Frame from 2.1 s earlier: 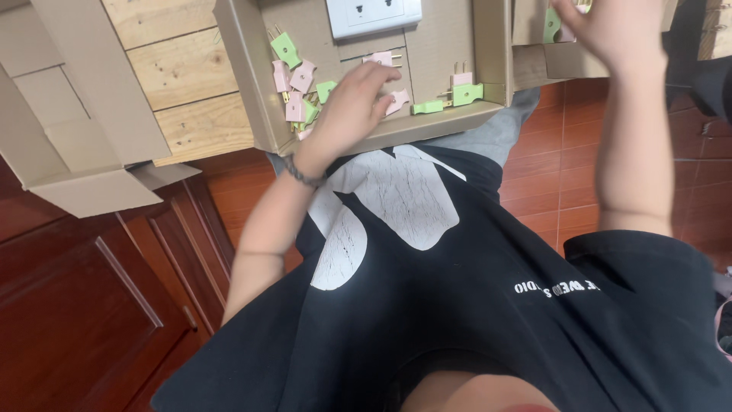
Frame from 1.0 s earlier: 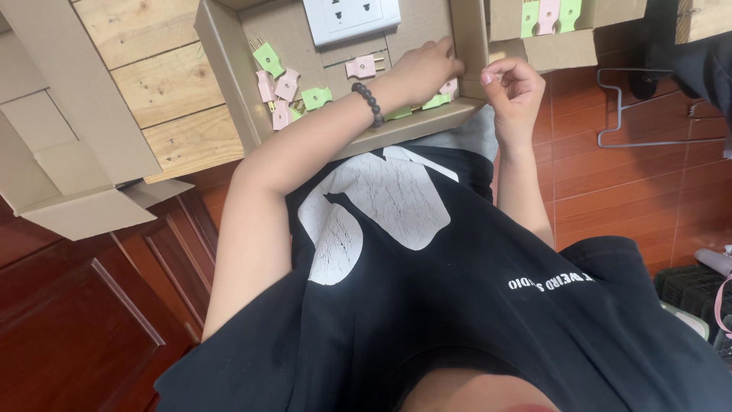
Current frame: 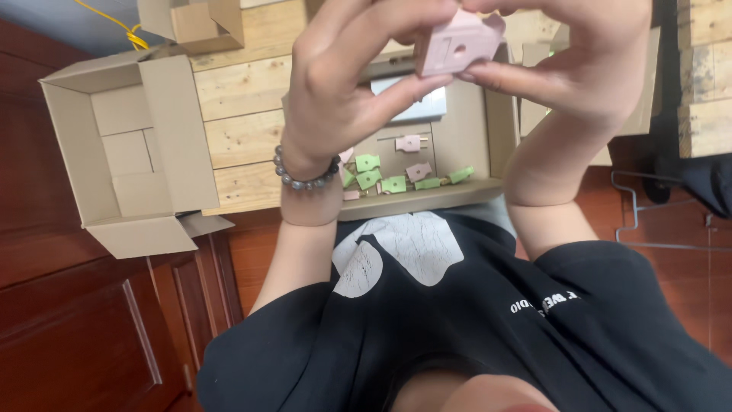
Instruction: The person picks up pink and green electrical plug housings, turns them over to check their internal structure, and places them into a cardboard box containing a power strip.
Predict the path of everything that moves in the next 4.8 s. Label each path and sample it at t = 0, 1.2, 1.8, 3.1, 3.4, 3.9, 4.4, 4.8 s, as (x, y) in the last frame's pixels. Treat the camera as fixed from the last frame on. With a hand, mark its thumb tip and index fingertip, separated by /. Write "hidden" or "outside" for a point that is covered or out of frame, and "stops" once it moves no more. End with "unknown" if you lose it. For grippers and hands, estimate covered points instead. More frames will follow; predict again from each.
pink plug: (460, 46) (448, 47) (447, 41) (417, 39) (403, 40) (389, 43) (395, 57) (411, 76)
left hand: (455, 70)/(438, 16) (448, 107)/(427, 37) (447, 59)/(432, 16) (430, 83)/(429, 14) (418, 89)/(415, 19) (432, 68)/(411, 22) (437, 111)/(408, 37) (449, 99)/(427, 49)
right hand: (452, 59)/(473, 12) (472, 108)/(479, 48) (471, 98)/(479, 48) (416, 89)/(430, 47) (424, 105)/(440, 39) (429, 94)/(443, 37) (439, 99)/(444, 53) (412, 61)/(413, 49)

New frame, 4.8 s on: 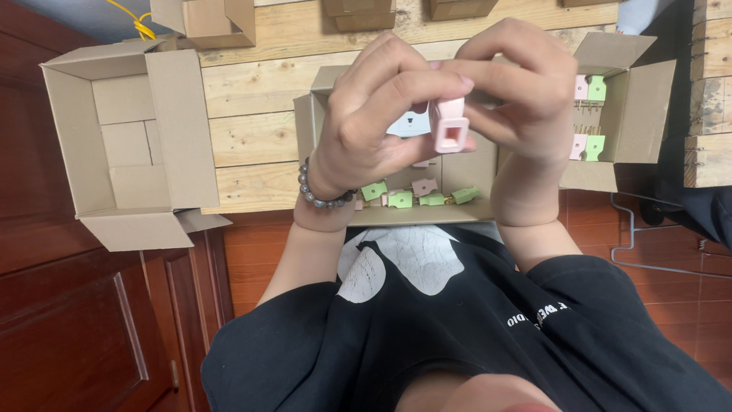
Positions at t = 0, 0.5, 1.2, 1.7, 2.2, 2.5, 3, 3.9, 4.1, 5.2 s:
pink plug: (450, 121) (439, 102) (448, 74) (461, 59) (417, 83) hidden hidden hidden hidden (473, 186)
left hand: (477, 135)/(460, 86) (446, 129)/(423, 98) (414, 86)/(436, 66) (422, 71)/(423, 80) (406, 94)/(390, 91) (389, 98)/(394, 105) (407, 95)/(413, 99) (422, 106)/(429, 102) (432, 103)/(439, 102) (444, 200)/(464, 156)
right hand: (439, 90)/(440, 76) (475, 103)/(476, 85) (477, 91)/(487, 86) (486, 71)/(498, 74) (436, 107)/(446, 60) (440, 125)/(440, 89) (440, 130)/(454, 83) (435, 124)/(451, 90) (431, 126)/(454, 89) (449, 199)/(452, 178)

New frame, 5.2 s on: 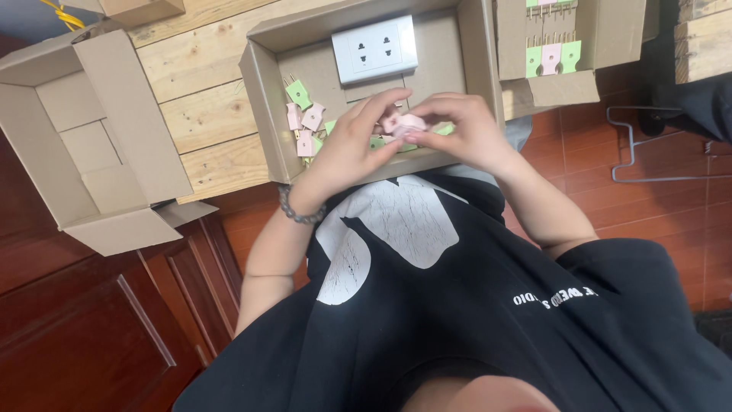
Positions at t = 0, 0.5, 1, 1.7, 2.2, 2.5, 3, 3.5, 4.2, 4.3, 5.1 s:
pink plug: (408, 126) hidden hidden hidden outside outside outside hidden hidden hidden hidden
green plug: (297, 93) (297, 93) (297, 93) (311, 86) (320, 81) (366, 11) outside outside outside outside (371, 8)
left hand: (399, 148)/(407, 96) (390, 157)/(388, 119) (382, 155)/(385, 125) (297, 97)/(306, 86) (295, 86)/(307, 95) (367, 42)/(341, 3) (355, 29)/outside (363, 0)/outside outside outside (385, 35)/outside

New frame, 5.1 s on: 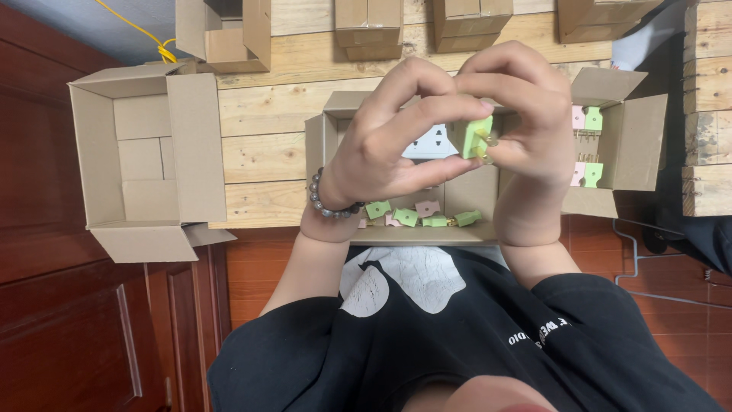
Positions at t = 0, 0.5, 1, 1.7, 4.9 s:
green plug: (477, 137) (492, 115) (485, 112) (472, 106) hidden
left hand: (481, 156)/(479, 110) (466, 153)/(463, 92) (455, 115)/(463, 106) (464, 134)/(479, 101) (409, 127)/(413, 129)
right hand: (452, 118)/(446, 92) (507, 131)/(507, 89) (498, 118)/(519, 107) (497, 125)/(508, 78) (440, 149)/(448, 122)

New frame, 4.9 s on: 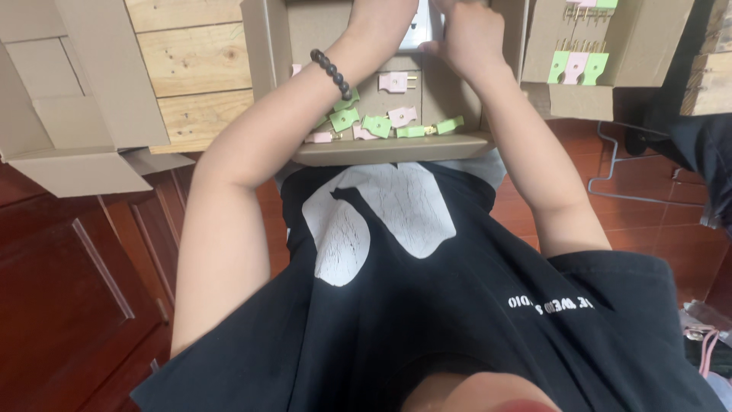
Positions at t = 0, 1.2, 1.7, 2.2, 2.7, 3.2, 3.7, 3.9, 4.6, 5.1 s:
pink plug: (393, 81) (393, 81) (393, 81) (393, 81) (398, 88) outside outside outside outside outside
left hand: (385, 22)/(391, 26) (382, 111)/(371, 57) (354, 116)/(350, 82) (357, 110)/(366, 100) (375, 88)/(378, 89) (455, 44)/outside (444, 36)/outside (445, 13)/outside outside (455, 41)/outside
right hand: (423, 52)/(435, 14) (578, 22)/(586, 21) unknown

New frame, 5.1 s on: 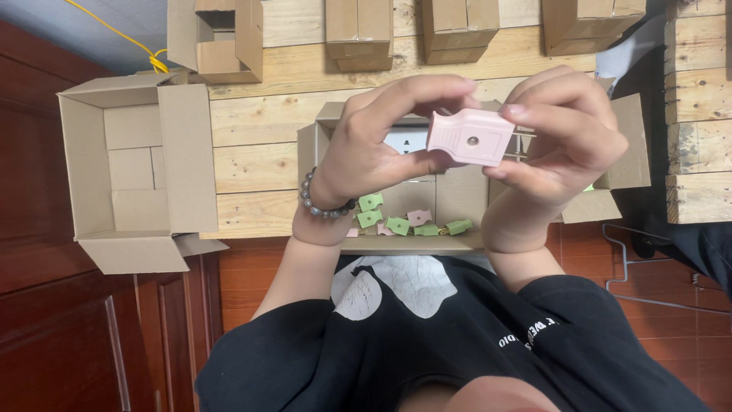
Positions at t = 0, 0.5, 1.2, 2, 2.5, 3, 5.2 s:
pink plug: (470, 137) (480, 138) (472, 141) (483, 132) (466, 137) (421, 114) hidden
left hand: (462, 163)/(462, 92) (471, 149)/(466, 106) (469, 174)/(458, 114) (467, 170)/(457, 105) (472, 159)/(463, 100) (424, 135)/(419, 115) unknown
right hand: (487, 166)/(511, 109) (468, 141)/(476, 94) (493, 170)/(492, 123) (501, 165)/(510, 116) (450, 145)/(454, 98) (449, 133)/(457, 107) (438, 153)/(441, 141)

